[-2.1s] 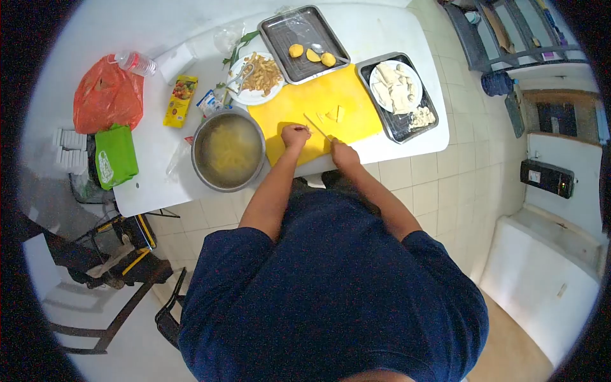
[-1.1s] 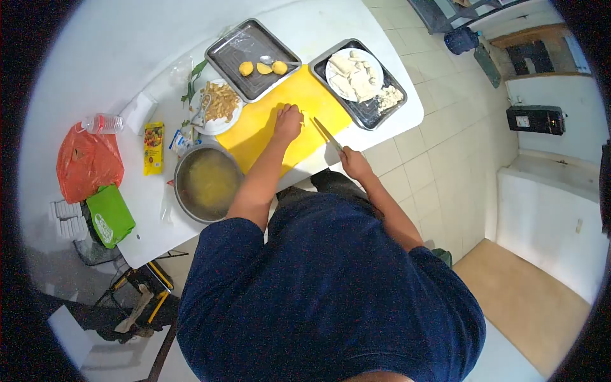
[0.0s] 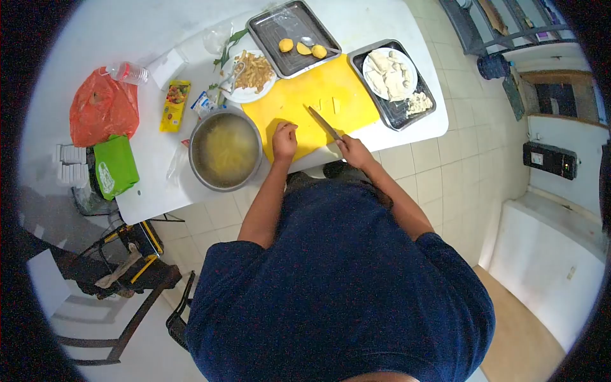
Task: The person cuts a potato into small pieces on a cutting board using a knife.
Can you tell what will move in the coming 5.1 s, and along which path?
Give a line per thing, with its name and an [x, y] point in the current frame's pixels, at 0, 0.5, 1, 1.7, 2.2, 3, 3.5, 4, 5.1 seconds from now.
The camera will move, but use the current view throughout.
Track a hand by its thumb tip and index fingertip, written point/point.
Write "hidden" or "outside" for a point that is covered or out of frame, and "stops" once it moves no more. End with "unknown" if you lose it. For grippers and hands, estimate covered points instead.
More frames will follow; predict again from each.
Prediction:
kitchen knife: [327, 128] [325, 133] [330, 131] [321, 133] [320, 133] [317, 133] [320, 138] [316, 134] [318, 134]
left hand: [294, 133]/[294, 126] [298, 130]/[296, 123] [306, 132]/[305, 122] [301, 127]/[299, 128] stops
right hand: [339, 142]/[344, 145] [335, 146]/[340, 147] [341, 144]/[345, 144] [334, 147]/[338, 148] [336, 146]/[338, 147] [332, 148]/[333, 149] [336, 155]/[337, 152] [330, 147]/[331, 145] [332, 145]/[335, 148]

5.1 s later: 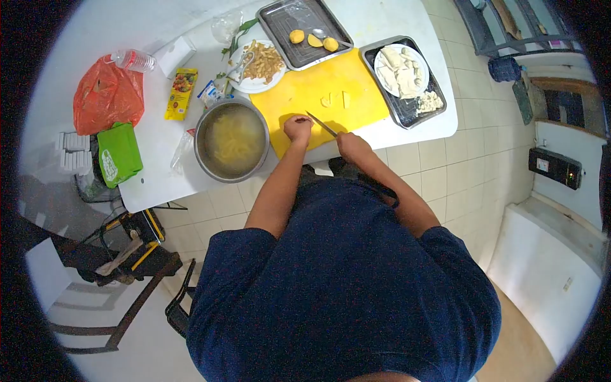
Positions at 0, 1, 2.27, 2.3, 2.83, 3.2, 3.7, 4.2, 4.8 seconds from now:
kitchen knife: [327, 128] [329, 134] [324, 125] [325, 125] [328, 128] [332, 130] [330, 129] [331, 130] [343, 121]
right hand: [340, 140]/[343, 143] [345, 153]/[346, 151] [341, 140]/[340, 137] [340, 141]/[340, 137] [342, 144]/[343, 141] [346, 148]/[349, 146] [343, 145]/[347, 144] [343, 146]/[348, 147] [351, 137]/[356, 139]

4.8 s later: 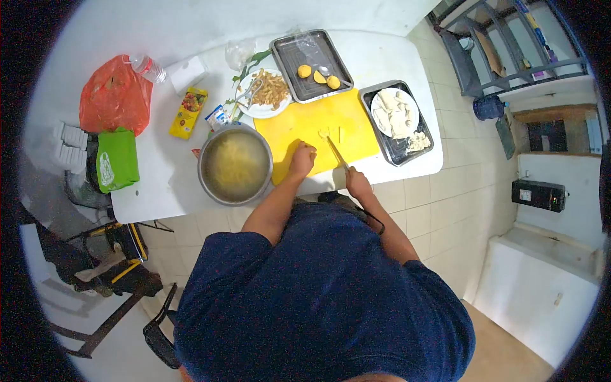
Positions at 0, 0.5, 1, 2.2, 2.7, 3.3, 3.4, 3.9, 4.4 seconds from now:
kitchen knife: [340, 157] [335, 162] [331, 163] [326, 162] [331, 165] [326, 162] [329, 167] [323, 162] [333, 171]
right hand: [347, 172]/[351, 175] [344, 177]/[348, 179] [341, 176]/[343, 177] [338, 177]/[340, 177] [342, 182]/[345, 182] [339, 178]/[341, 179] [340, 181]/[342, 181] [336, 177]/[338, 180] [344, 187]/[347, 188]

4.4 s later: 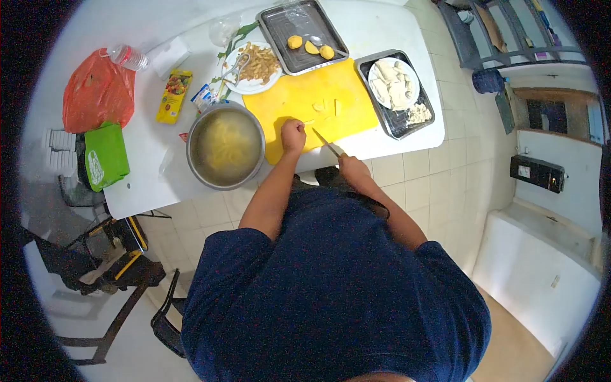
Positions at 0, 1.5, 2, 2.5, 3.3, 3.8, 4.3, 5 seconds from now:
kitchen knife: [330, 146] [332, 135] [336, 142] [330, 139] [329, 140] [353, 127] [351, 130] [338, 125]
potato strip: hidden hidden hidden hidden hidden hidden [325, 107] [302, 125]
left hand: [302, 126]/[302, 126] [308, 126]/[307, 126] [308, 126]/[306, 126] [308, 126]/[307, 127] [307, 124]/[306, 126] [317, 107]/[319, 103] [320, 109]/[319, 105] [300, 128]/[300, 127]
right hand: [342, 162]/[345, 164] [342, 148]/[347, 149] [350, 156]/[352, 157] [342, 152]/[346, 154] [343, 154]/[345, 154] [363, 145]/[367, 148] [360, 146]/[364, 149] [348, 140]/[350, 140]

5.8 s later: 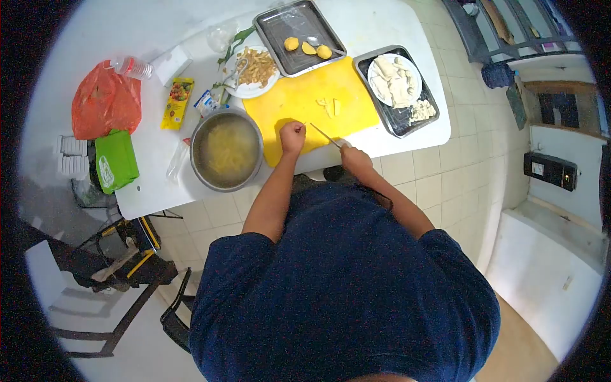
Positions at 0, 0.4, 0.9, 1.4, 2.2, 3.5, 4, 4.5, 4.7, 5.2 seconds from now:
kitchen knife: [329, 138] [320, 135] [325, 132] [322, 138] [320, 139] [361, 123] [353, 120] [333, 134] [330, 138] [329, 131]
potato strip: [305, 125] [305, 126] [303, 126] [304, 126] [303, 128] [324, 104] hidden hidden hidden hidden
potato strip: hidden hidden hidden hidden hidden hidden [320, 108] [307, 124] stops
left hand: [304, 127]/[302, 127] [302, 127]/[301, 126] [302, 127]/[299, 126] [302, 127]/[296, 127] [301, 128]/[298, 127] [322, 105]/[324, 101] [318, 110]/[316, 107] [305, 127]/[304, 126] [304, 130]/[304, 129] [302, 124]/[304, 123]
right hand: [345, 155]/[347, 154] [336, 149]/[339, 150] [339, 147]/[343, 147] [337, 154]/[339, 153] [334, 155]/[336, 153] [374, 139]/[376, 140] [367, 135]/[369, 135] [346, 148]/[350, 145] [344, 154]/[346, 150] [347, 145]/[338, 128]

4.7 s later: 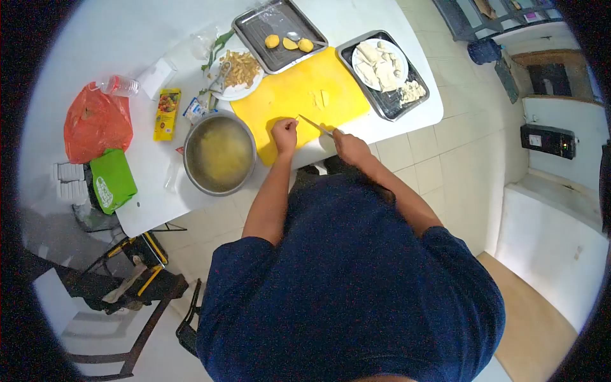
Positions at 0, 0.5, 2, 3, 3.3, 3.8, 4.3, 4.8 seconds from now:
right hand: [338, 143]/[339, 139] [339, 133]/[328, 118] [340, 133]/[327, 119] [335, 138]/[324, 124] [342, 135]/[330, 120] [335, 136]/[323, 122] [340, 137]/[329, 123] [335, 138]/[323, 124]

